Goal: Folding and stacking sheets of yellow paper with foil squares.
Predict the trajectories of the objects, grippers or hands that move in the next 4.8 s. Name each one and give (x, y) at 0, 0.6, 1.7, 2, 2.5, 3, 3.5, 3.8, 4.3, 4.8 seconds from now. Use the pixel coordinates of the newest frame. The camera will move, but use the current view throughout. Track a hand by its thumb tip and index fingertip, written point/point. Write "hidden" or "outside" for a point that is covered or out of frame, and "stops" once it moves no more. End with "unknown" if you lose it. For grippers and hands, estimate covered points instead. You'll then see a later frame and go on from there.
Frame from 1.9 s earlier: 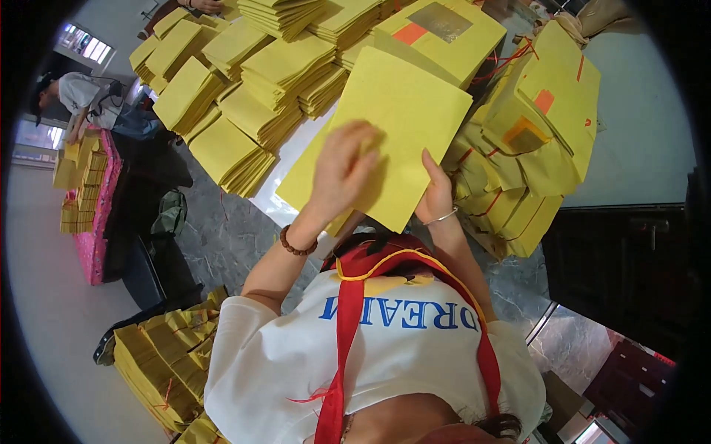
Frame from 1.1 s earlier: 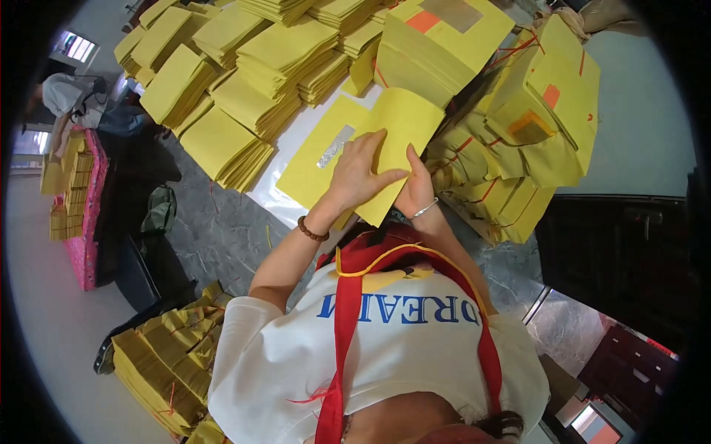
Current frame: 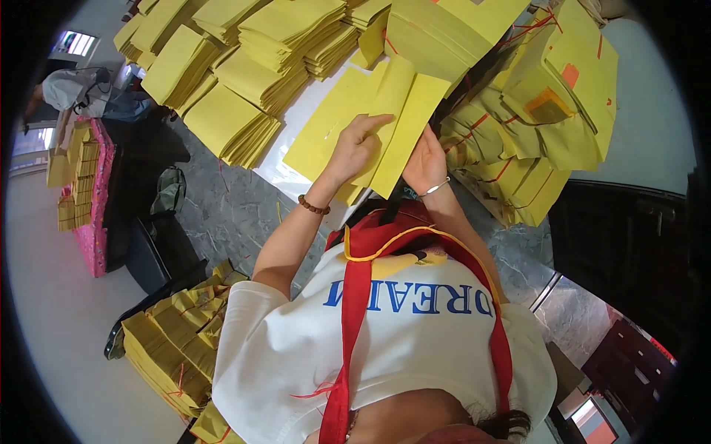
yellow sheets with orange stripe: (402, 131) (394, 125) (386, 122) (391, 125) (470, 163) (464, 169) (448, 166) (438, 158) (444, 165) (383, 144)
bunch of yellow sheets with foil square: (333, 128) (333, 128) (333, 128) (333, 128) (333, 128) (350, 132) (349, 130) (347, 130) (347, 129) (288, 105)
left hand: (377, 138)/(386, 113) (414, 158)/(400, 120) (403, 154)/(405, 121) (413, 159)/(402, 117) (382, 173)/(368, 128) (371, 159)/(363, 138) (354, 146)/(354, 145) (350, 142)/(351, 144) (349, 143)/(350, 146) (267, 105)/(274, 107)
right hand: (429, 124)/(406, 111) (420, 126)/(401, 114) (422, 127)/(403, 113) (425, 130)/(417, 114) (501, 178)/(491, 164) (492, 184)/(484, 166) (485, 179)/(475, 159) (477, 175)/(467, 157) (478, 176)/(469, 160) (419, 146)/(408, 135)

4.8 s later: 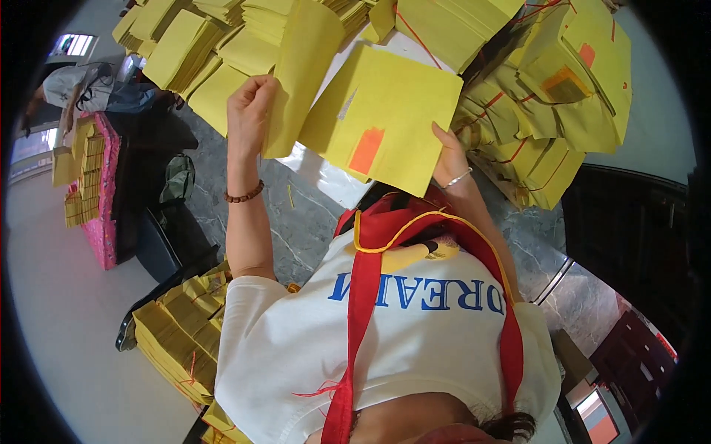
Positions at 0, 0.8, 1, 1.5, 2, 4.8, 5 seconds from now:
yellow sheets with orange stripe: (398, 120) (416, 130) (415, 130) hidden hidden hidden hidden
bunch of yellow sheets with foil square: (298, 75) (377, 112) stops
left hand: (275, 80)/(283, 83) (385, 131)/(388, 133) (383, 129)/(387, 132) (378, 124)/(383, 129) stops
right hand: (435, 122)/(423, 111) (411, 123)/(401, 118) stops

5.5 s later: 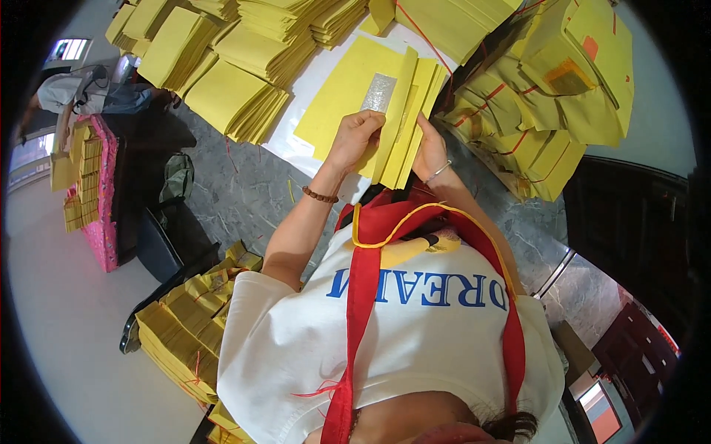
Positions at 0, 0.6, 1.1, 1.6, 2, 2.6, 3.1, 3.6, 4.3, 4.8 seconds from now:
bunch of yellow sheets with foil square: (375, 103) (380, 105) (380, 105) (382, 106) (385, 107) (388, 110) (430, 99) (381, 102) (351, 106) (364, 131)
left hand: (382, 117)/(389, 123) (391, 120)/(393, 123) (409, 135)/(399, 126) (400, 137)/(400, 132) (343, 94)/(341, 83) (343, 109)/(337, 88) (276, 127)/(277, 113) (337, 102)/(350, 95) (317, 115)/(318, 88) (329, 143)/(338, 119)
right hand: (422, 112)/(401, 108) (420, 113)/(401, 111) (424, 112)/(403, 108) (408, 116)/(402, 107) (418, 115)/(407, 100) (426, 117)/(409, 106) (483, 109)/(465, 84) (416, 103)/(404, 94) (385, 111)/(385, 95) (402, 139)/(391, 124)

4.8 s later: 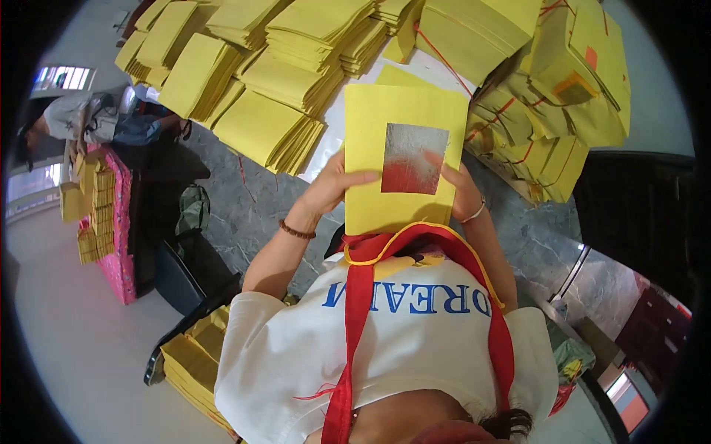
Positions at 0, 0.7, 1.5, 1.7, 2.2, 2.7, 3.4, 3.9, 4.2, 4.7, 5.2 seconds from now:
bunch of yellow sheets with foil square: (404, 159) (406, 113) (417, 105) (428, 108) (423, 129) (411, 165) (405, 136) (406, 139) (406, 140) (409, 141) (405, 145)
left hand: (375, 173)/(379, 149) (371, 110)/(372, 97) (373, 111)/(370, 91) (369, 111)/(358, 87) (403, 163)/(423, 146) (383, 183)/(395, 171) (373, 154)/(356, 119) (369, 157)/(359, 123) (411, 147)/(413, 119) (422, 165)/(429, 132) (426, 174)/(431, 133)
right hand: (440, 165)/(427, 151) (459, 122)/(441, 90) (471, 128)/(475, 108) (481, 125)/(481, 113) (457, 167)/(460, 155) (434, 189)/(434, 175) (432, 157)/(438, 138) (431, 156)/(437, 139) (430, 156)/(436, 139) (435, 156)/(436, 168) (439, 150)/(441, 162)

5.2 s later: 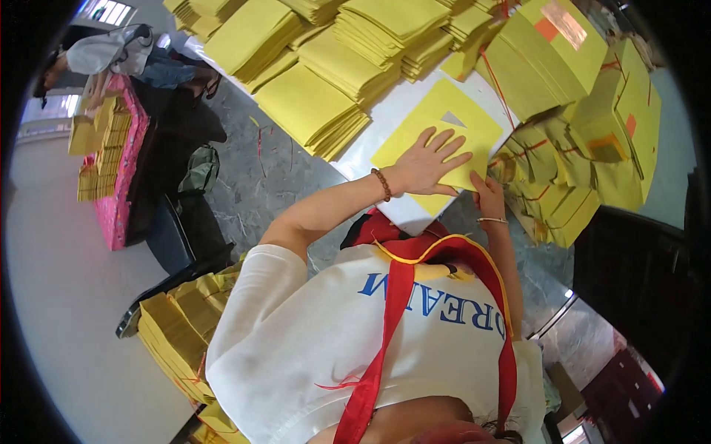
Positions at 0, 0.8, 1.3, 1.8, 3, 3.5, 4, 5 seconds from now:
bunch of yellow sheets with foil square: (442, 159) (297, 99) (314, 103) (309, 104) stops
stack of yellow sheets with foil square: (448, 120) (448, 120) (448, 120) (448, 120) (438, 143) (435, 143) (446, 145) (439, 144)
left hand: (457, 191)/(471, 154) (281, 106)/(306, 92) (296, 126)/(313, 101) (305, 129)/(312, 99) (417, 140)/(405, 103) (410, 138)/(398, 104) (435, 154)/(443, 138) (445, 167)/(451, 160)
right hand: (472, 172)/(471, 183) (390, 184)/(385, 188) (322, 151)/(320, 124) (337, 154)/(334, 132) (463, 167)/(473, 152) (459, 168)/(472, 152) (462, 182)/(473, 168) (631, 148)/(626, 146)

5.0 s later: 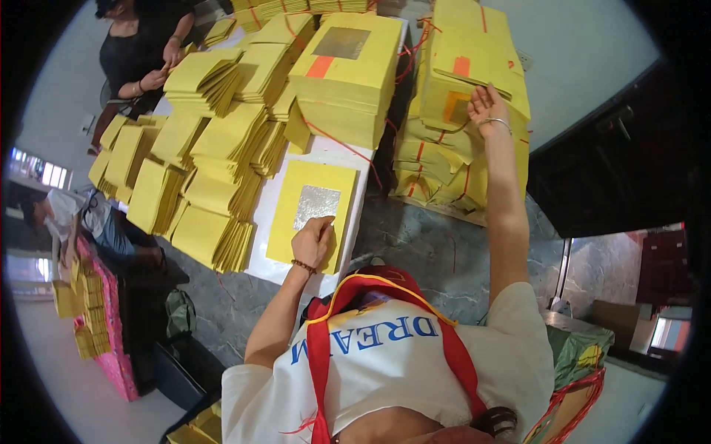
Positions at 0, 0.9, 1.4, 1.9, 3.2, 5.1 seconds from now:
yellow sheets with orange stripe: (473, 53) (473, 53) (473, 53) (473, 53) (473, 53) (473, 99)
left hand: (328, 228)/(330, 219) (347, 234)/(334, 206) (350, 229)/(340, 199) (328, 217)/(327, 215) (326, 215)/(328, 215) (403, 140)/(402, 128)
right hand: (487, 84)/(484, 87) (361, 234)/(354, 230) (345, 252)/(347, 237) (331, 259)/(335, 240) (367, 225)/(373, 210) (479, 123)/(490, 118)

